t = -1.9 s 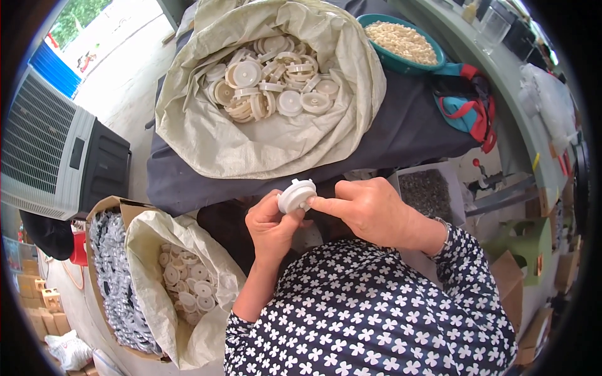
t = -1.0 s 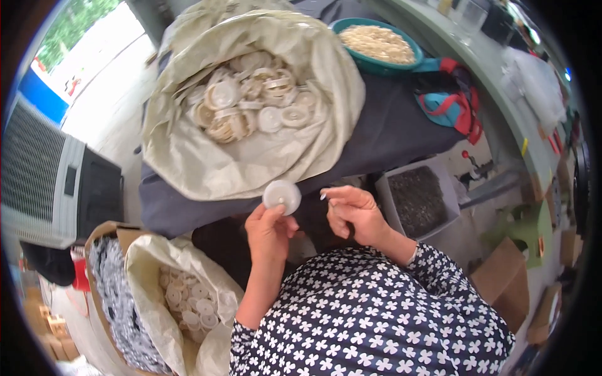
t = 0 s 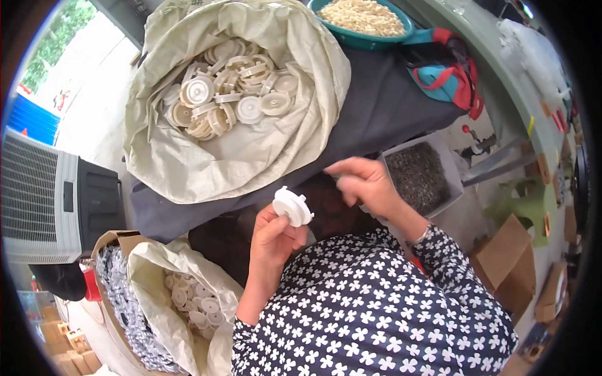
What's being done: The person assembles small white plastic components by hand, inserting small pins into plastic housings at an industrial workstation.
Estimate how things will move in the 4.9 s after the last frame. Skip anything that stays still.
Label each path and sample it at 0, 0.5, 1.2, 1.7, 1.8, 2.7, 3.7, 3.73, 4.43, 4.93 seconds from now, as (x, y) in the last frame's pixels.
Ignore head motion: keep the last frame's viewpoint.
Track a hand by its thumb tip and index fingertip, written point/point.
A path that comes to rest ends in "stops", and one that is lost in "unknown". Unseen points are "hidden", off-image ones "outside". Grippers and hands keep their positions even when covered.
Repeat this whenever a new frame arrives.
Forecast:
white round plastic housing: (293, 207) (224, 233) hidden hidden hidden hidden hidden hidden hidden hidden
white round plastic housing: (275, 103) (275, 103) (275, 103) (275, 103) (275, 103) (275, 103) (275, 166) (277, 169) (275, 193) (264, 193)
thin metal hand tool with dark handle: (290, 197) (269, 196) (271, 210) hidden hidden hidden hidden hidden hidden hidden
left hand: (282, 219)/(297, 203) (217, 246)/(221, 224) (202, 265)/(191, 253) (272, 218)/(281, 226) (258, 221)/(267, 228) (283, 155)/(283, 159) (270, 178)/(274, 156) (271, 184)/(276, 161) (279, 204)/(279, 193) (271, 208)/(266, 189)
right hand: (344, 180)/(334, 175) (266, 200)/(260, 198) (264, 218)/(255, 215) (312, 170)/(306, 168) (341, 101)/(335, 100) (353, 174)/(352, 170) (341, 182)/(322, 166) (334, 187)/(311, 171) (326, 210)/(301, 199) (301, 210)/(282, 195)

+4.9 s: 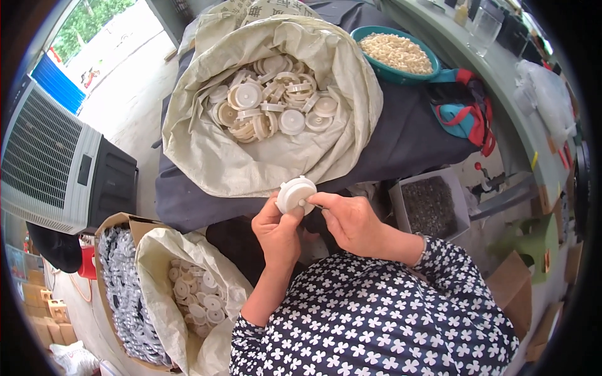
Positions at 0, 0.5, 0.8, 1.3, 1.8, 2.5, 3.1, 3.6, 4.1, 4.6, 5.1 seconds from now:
white round plastic housing: (296, 196) (303, 190) (292, 197) (298, 203) (321, 212) (190, 284) hidden hidden hidden hidden hidden
thin metal hand tool with dark handle: hidden (345, 200) hidden hidden hidden (327, 197) (331, 213) (419, 94) (421, 152) (419, 191) (397, 190)
left hand: (300, 209)/(297, 193) (291, 199)/(296, 182) (273, 206)/(277, 192) (280, 213)/(284, 194) (307, 221)/(326, 214) (198, 288)/(197, 283) (301, 227)/(303, 219) (303, 221)/(305, 230) (310, 208)/(318, 227) (320, 136)/(321, 135) (309, 135)/(304, 131)
right hand: (326, 215)/(313, 198) (349, 204)/(338, 185) (417, 215)/(417, 202) (430, 212)/(427, 209) (329, 218)/(318, 214) (327, 195)/(322, 189) (325, 219)/(321, 212) (405, 106)/(405, 105) (340, 203)/(332, 191) (410, 195)/(411, 195) (414, 201)/(414, 201)

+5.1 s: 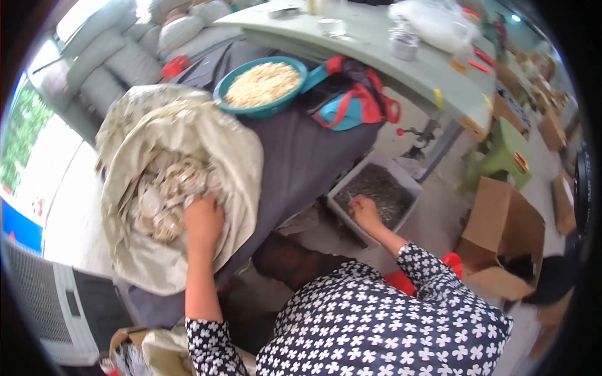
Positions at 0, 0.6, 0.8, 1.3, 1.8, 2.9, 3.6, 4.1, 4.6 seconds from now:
white round plastic housing: (193, 200) (234, 262) (234, 273) (225, 278) (224, 279) (219, 284) (211, 273) (221, 268) (231, 276)
thin metal hand tool with dark handle: (317, 213) (264, 241) (241, 253) (246, 253) hidden hidden hidden (285, 242) hidden
left hand: (217, 208)/(212, 206) (221, 267)/(229, 260) (241, 279)/(240, 269) (235, 284)/(230, 273) (233, 286)/(228, 273) (229, 286)/(225, 291) (219, 279)/(217, 272) (224, 277)/(222, 265) (231, 284)/(229, 272)
right hand: (351, 205)/(351, 204) (242, 255)/(238, 253) (238, 266)/(233, 257) (251, 261)/(235, 250) (266, 280)/(243, 277) (261, 281)/(236, 279) (235, 277)/(215, 275) (281, 234)/(265, 222) (384, 213)/(382, 201)

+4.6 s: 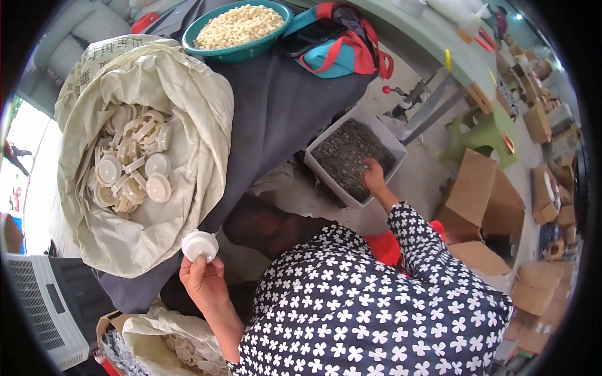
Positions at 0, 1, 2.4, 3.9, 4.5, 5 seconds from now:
white round plastic housing: (199, 246) (218, 255) (203, 264) hidden hidden hidden
white round plastic housing: (158, 188) (158, 188) (158, 188) (158, 188) (155, 176) (161, 191)
left hand: (201, 256)/(198, 241) (214, 269)/(223, 251) (180, 274)/(199, 273) (156, 235)/(148, 229) (172, 184)/(149, 177) (176, 192)/(151, 188)
right hand: (364, 172)/(362, 160) (229, 252)/(219, 251) (232, 38)/(230, 36) (342, 154)/(343, 151) (287, 196)/(290, 196) (273, 209)/(274, 208)

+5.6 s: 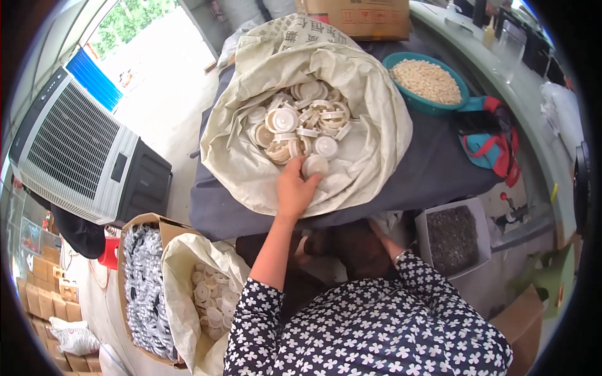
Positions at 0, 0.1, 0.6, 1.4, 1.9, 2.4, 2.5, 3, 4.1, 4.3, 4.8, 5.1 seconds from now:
white round plastic housing: (315, 167) (317, 167) (303, 188) (295, 230) (292, 231) (285, 228) (284, 227) (291, 219) (323, 230) (323, 238) (290, 239) (304, 245)
thin metal hand tool with dark handle: hidden hidden hidden hidden hidden hidden (306, 245) (363, 242) (430, 234) (408, 234) (331, 231) (327, 228)
left hand: (319, 175)/(306, 158) (319, 173)/(310, 161) (303, 199)/(307, 190) (298, 238)/(297, 225) (295, 242)/(295, 231) (290, 237)/(289, 234) (291, 235)/(288, 225) (287, 228)/(294, 218) (309, 235)/(325, 224) (310, 245)/(329, 235) (285, 242)/(287, 231) (306, 244)/(312, 241)
right hand: (374, 222)/(374, 221) (378, 215)/(378, 214) (385, 231)/(382, 222) (330, 247)/(310, 226) (327, 254)/(312, 237) (320, 247)/(303, 232) (314, 244)/(298, 229) (322, 239)/(306, 229) (427, 224)/(425, 228) (341, 243)/(331, 232) (319, 233)/(318, 229) (314, 243)/(308, 237)

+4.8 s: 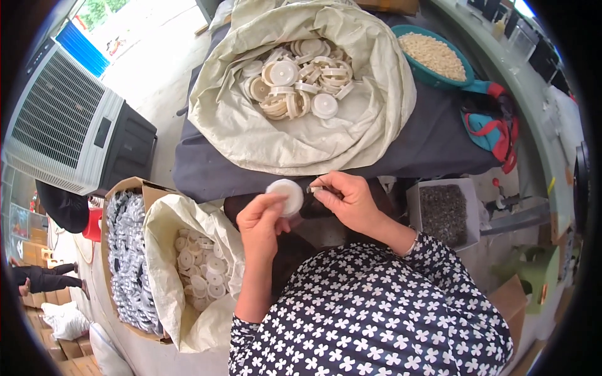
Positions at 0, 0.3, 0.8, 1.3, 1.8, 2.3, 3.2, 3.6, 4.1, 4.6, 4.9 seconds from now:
white round plastic housing: (285, 197) (302, 203) (217, 236) (204, 260) hidden hidden hidden hidden hidden hidden hidden
white round plastic housing: (325, 106) (325, 106) (325, 106) (325, 106) (325, 106) (325, 106) (325, 106) (325, 106) (330, 107) (319, 123) (311, 136)
thin metal hand tool with dark handle: (329, 191) (325, 187) (318, 180) (346, 173) (357, 188) (367, 204) hidden hidden (449, 196) (388, 168) hidden
left hand: (279, 201)/(282, 189) (302, 204)/(308, 201) (197, 236)/(211, 238) (189, 257)/(200, 260) (190, 255)/(200, 259) (254, 215)/(262, 216) (355, 174)/(364, 189) (336, 112)/(332, 114) (337, 114)/(326, 105) (320, 136)/(312, 122) (310, 148)/(308, 141)
right hand: (317, 193)/(315, 188) (311, 203)/(305, 196) (310, 184)/(305, 179) (340, 175)/(336, 171) (352, 170)/(348, 166) (357, 185)/(351, 182) (357, 190)/(357, 176) (437, 197)/(436, 193) (447, 201)/(445, 203) (390, 173)/(381, 158) (363, 174)/(348, 152)

